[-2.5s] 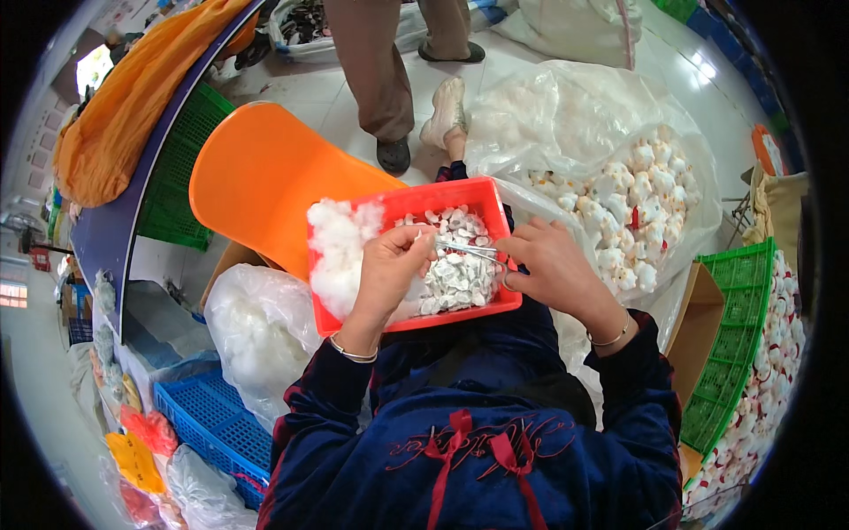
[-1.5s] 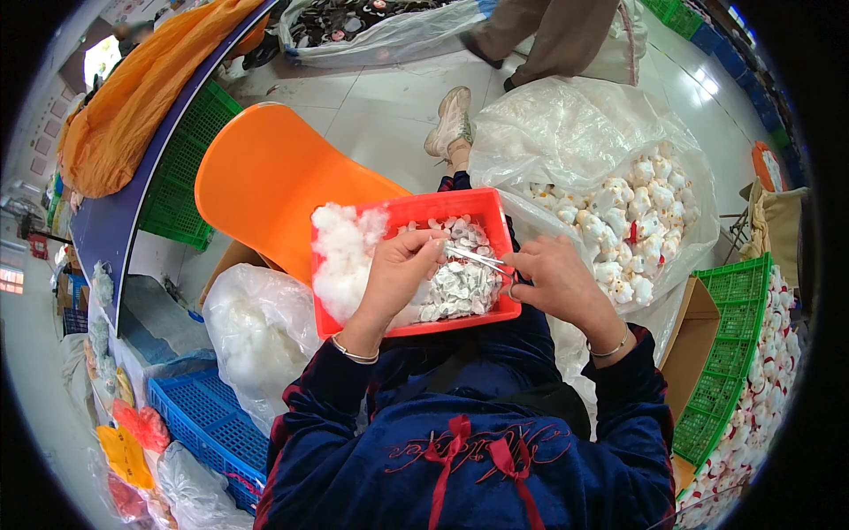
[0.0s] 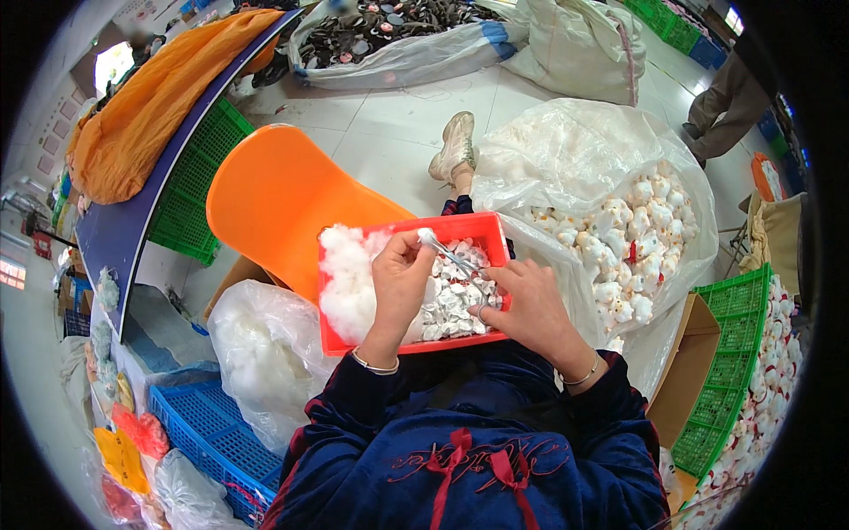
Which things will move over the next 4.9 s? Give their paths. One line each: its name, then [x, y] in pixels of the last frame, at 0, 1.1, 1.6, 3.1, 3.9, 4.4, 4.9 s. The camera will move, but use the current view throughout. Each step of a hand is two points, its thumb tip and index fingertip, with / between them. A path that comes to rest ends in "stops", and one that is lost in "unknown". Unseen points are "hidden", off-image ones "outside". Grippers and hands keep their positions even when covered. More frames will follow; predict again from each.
metal forceps: [463, 265] [487, 285] [477, 287] [440, 261] [427, 288] [425, 280] [428, 277]
small white fabric piece: [426, 237] [450, 264] hidden hidden hidden [394, 241] [402, 238]
left hand: [430, 244]/[431, 237] [445, 265]/[446, 266] [436, 275]/[441, 277] [443, 281]/[448, 270] [408, 256]/[408, 247] [391, 248]/[392, 233] [403, 244]/[402, 235]
right hand: [479, 312]/[489, 275] [510, 316]/[509, 288] [497, 318]/[503, 302] [450, 289]/[457, 279] [439, 336]/[455, 313] [434, 328]/[453, 308] [431, 324]/[453, 308]

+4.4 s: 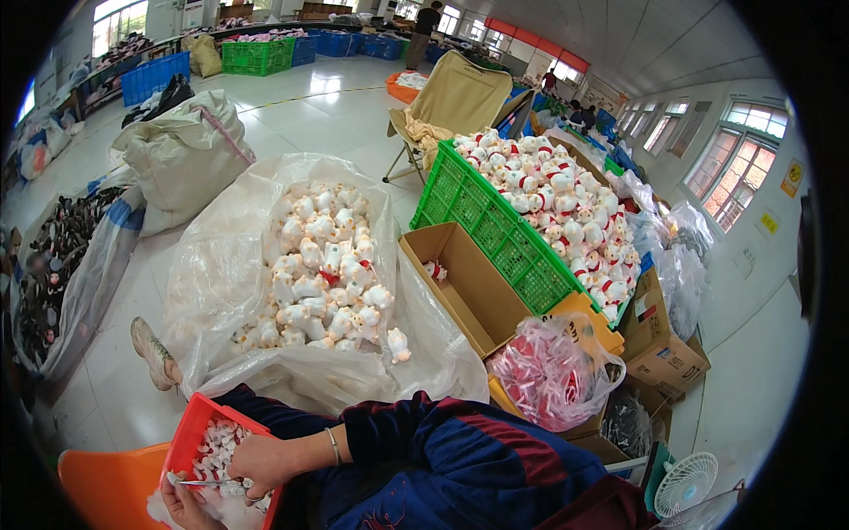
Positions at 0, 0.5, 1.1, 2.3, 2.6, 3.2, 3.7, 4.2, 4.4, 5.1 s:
metal forceps: [214, 482] [212, 480] [211, 485] [210, 477] [216, 477] [224, 478] [196, 442] [214, 433] [221, 429] [230, 406]
small white fabric piece: [174, 478] [173, 473] [175, 473] [177, 473] [182, 477] [186, 476] [211, 475] [225, 464] [231, 459] hidden
left hand: [180, 483]/[171, 471] [179, 475]/[175, 468] [180, 475]/[175, 467] [176, 473]/[179, 468] [179, 477]/[192, 480] [186, 477]/[195, 476] [212, 479]/[212, 468] [226, 469]/[229, 465] [228, 464]/[233, 460] [193, 485]/[190, 480]
right hand: [256, 502]/[250, 477] [250, 502]/[249, 478] [249, 505]/[247, 482] [248, 489]/[245, 471] [252, 480]/[246, 467] [256, 481]/[251, 467] [218, 476]/[226, 468] [229, 469]/[221, 457] [232, 459]/[227, 454] [245, 425]/[240, 414]

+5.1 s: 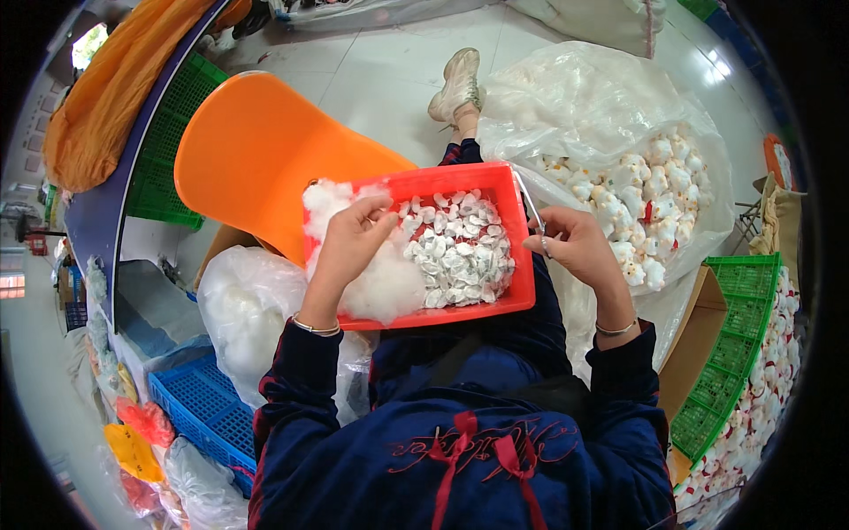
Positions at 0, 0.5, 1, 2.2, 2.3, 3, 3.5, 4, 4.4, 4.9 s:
metal forceps: [533, 215] [508, 225] [482, 236] [492, 222] [490, 235] [491, 261] [494, 260] [491, 265] [488, 269] [500, 283]
small white fabric piece: hidden hidden [436, 225] [453, 241] [450, 241] [452, 247] [446, 243] [450, 247] [445, 243] [460, 265]
left hand: [392, 218]/[391, 209] [417, 277]/[411, 275] [420, 247]/[426, 241] [454, 241]/[460, 240] [443, 234]/[448, 240] [441, 239]/[451, 243] [434, 238]/[446, 242] [443, 243]/[446, 234] [440, 245]/[443, 240] [456, 262]/[459, 262]
right hand: [527, 244]/[529, 229] [491, 241]/[490, 237] [518, 267]/[512, 246] [490, 264]/[495, 244] [508, 273]/[512, 247] [516, 287]/[516, 250] [528, 292]/[521, 270] [515, 307]/[520, 281] [502, 316]/[507, 285] [524, 321]/[522, 295]

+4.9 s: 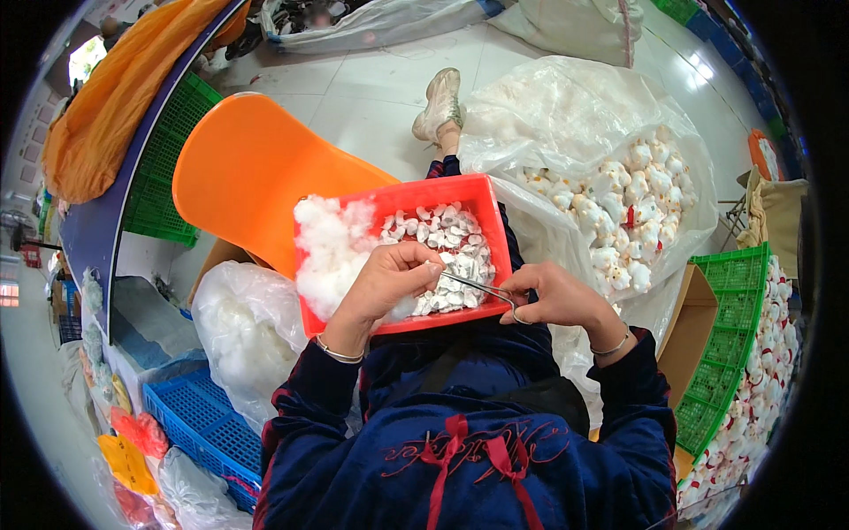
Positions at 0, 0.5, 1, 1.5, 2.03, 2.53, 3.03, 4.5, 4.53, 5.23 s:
metal forceps: [482, 288] [506, 289] [519, 295] [514, 298] [510, 287] [492, 284] [490, 281] [478, 283] stops
small white fabric piece: [442, 270] [462, 274] [471, 280] [465, 281] [459, 269] [449, 261] stops
left hand: [437, 267]/[441, 267] [433, 278]/[441, 252] [399, 257]/[406, 252] [451, 282]/[456, 277] [450, 259]/[446, 271] [443, 259]/[446, 256] stops
right hand: [506, 322]/[504, 298] [529, 324]/[526, 305] [541, 331]/[540, 316] [538, 333]/[539, 319] [537, 317]/[539, 295] [524, 321]/[523, 302] [514, 322]/[527, 307] [493, 320]/[496, 306] [493, 320]/[496, 306] [491, 321]/[503, 306]

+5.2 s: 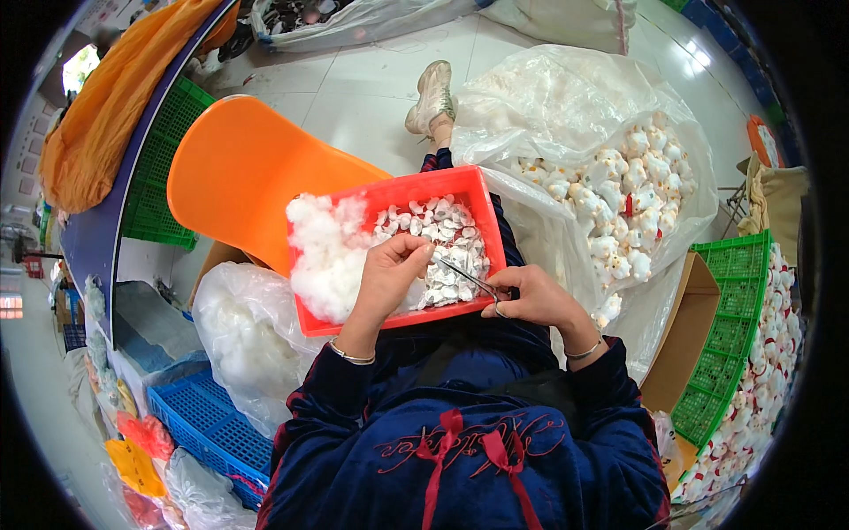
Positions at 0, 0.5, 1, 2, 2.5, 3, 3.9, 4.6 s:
metal forceps: [471, 280] [472, 282] [468, 278] [483, 289] [519, 283] [504, 295] [503, 283] [489, 281]
small white fabric piece: [435, 253] [436, 253] [433, 249] [449, 275] [479, 262] [463, 280] [458, 254] [455, 242]
left hand: [431, 252]/[434, 250] [428, 249]/[429, 249] [426, 253]/[426, 251] [444, 278]/[440, 277] [398, 262]/[396, 254] [449, 282]/[450, 278] [458, 261]/[463, 251] [453, 251]/[453, 246]
right hand: [486, 315]/[498, 299] [483, 323]/[495, 305] [476, 320]/[484, 298] [505, 321]/[508, 299] [536, 320]/[541, 304] [531, 325]/[534, 308] [521, 325]/[531, 307] [495, 326]/[507, 312]

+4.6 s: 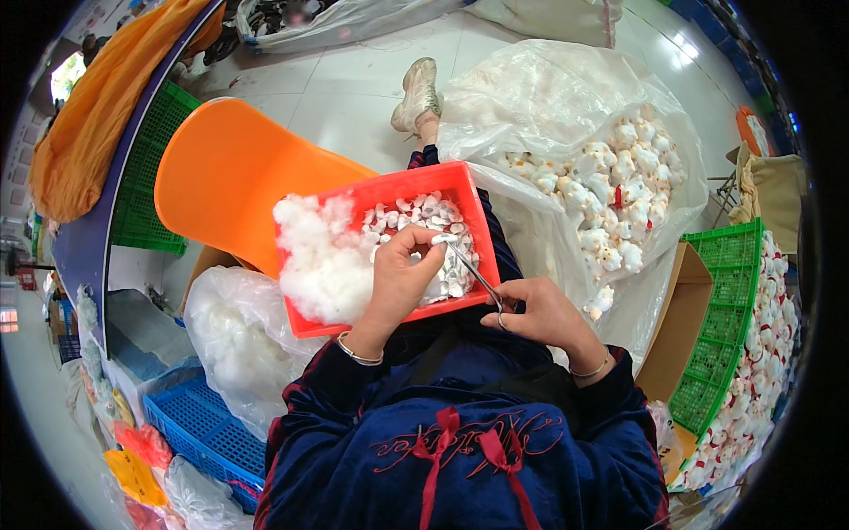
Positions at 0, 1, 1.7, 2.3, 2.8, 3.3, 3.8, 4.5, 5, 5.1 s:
metal forceps: [479, 277] [472, 284] [466, 271] [465, 274] [466, 267] [458, 271] [449, 280] [479, 261] [473, 270] [471, 269]
small white fabric piece: [443, 238] [443, 244] [429, 227] [433, 238] [434, 231] [421, 229] [410, 227] [416, 230] [418, 239] [417, 240]
small tuft of white stuffing: hidden hidden hidden hidden hidden hidden [413, 269] [444, 231] [441, 242] [440, 241]
left hand: [441, 248]/[442, 242] [437, 246]/[441, 243] [432, 239]/[437, 232] [432, 245]/[431, 236] [434, 244]/[439, 234] [414, 228]/[421, 228] [402, 220]/[412, 216] [418, 233]/[419, 232] [418, 244]/[419, 246] [419, 247]/[420, 249]
right hand: [486, 321]/[498, 307] [474, 319]/[486, 307] [468, 306]/[480, 292] [470, 316]/[486, 303] [473, 308]/[483, 288] [470, 318]/[478, 290] [473, 316]/[470, 284] [505, 293]/[502, 270] [495, 300]/[492, 272] [496, 300]/[493, 273]

